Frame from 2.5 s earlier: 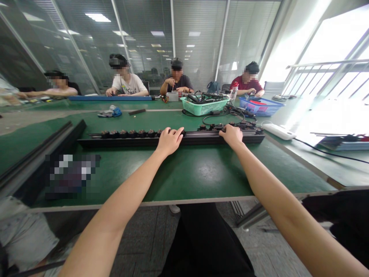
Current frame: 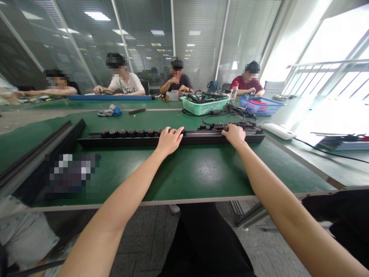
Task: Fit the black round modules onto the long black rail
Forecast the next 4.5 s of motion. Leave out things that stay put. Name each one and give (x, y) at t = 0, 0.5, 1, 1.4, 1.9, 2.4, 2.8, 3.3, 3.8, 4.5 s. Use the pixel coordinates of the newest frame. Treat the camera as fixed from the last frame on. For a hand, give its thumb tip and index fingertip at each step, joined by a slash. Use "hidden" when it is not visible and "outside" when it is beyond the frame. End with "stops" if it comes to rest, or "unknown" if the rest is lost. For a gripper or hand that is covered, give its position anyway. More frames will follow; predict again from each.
black round module: (227, 129) (227, 129) (228, 129) (229, 129) (229, 129) (231, 129) (231, 129) stops
right hand: (223, 131)/(226, 131) (224, 131)/(227, 131) (225, 131)/(228, 131) (226, 132)/(228, 131) (226, 132)/(229, 130) (227, 132)/(230, 130) (228, 132)/(231, 131) stops

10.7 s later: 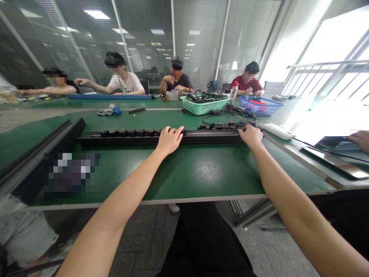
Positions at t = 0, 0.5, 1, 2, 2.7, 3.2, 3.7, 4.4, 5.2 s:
black round module: (244, 130) (245, 130) (245, 130) (246, 128) (247, 130) (247, 129) (248, 129) (250, 130) (252, 130)

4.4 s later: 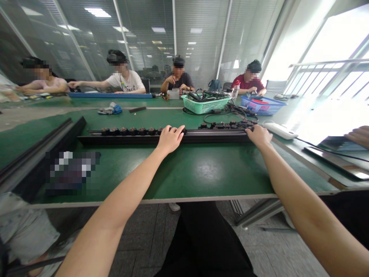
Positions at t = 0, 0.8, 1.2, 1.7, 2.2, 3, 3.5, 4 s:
black round module: (251, 129) (254, 130) (255, 130) (255, 130) (256, 129) stops
right hand: (247, 130)/(250, 130) (247, 130)/(251, 130) (247, 130)/(254, 129) (248, 130)/(253, 130) (249, 130)/(254, 131) (249, 130)/(257, 131) stops

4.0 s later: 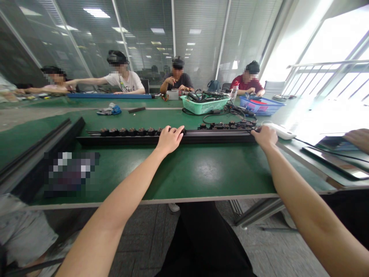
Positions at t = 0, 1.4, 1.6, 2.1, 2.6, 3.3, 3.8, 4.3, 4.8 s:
black round module: (258, 129) (260, 129) (261, 130) (263, 130) (264, 130) (271, 130) (225, 120) (203, 125) (201, 125)
right hand: (251, 131)/(257, 131) (255, 131)/(260, 131) (256, 131)/(262, 131) (259, 131)/(264, 132) (260, 131)/(265, 131) (268, 130)/(274, 129) (224, 121)/(225, 117) (203, 124)/(206, 123) unknown

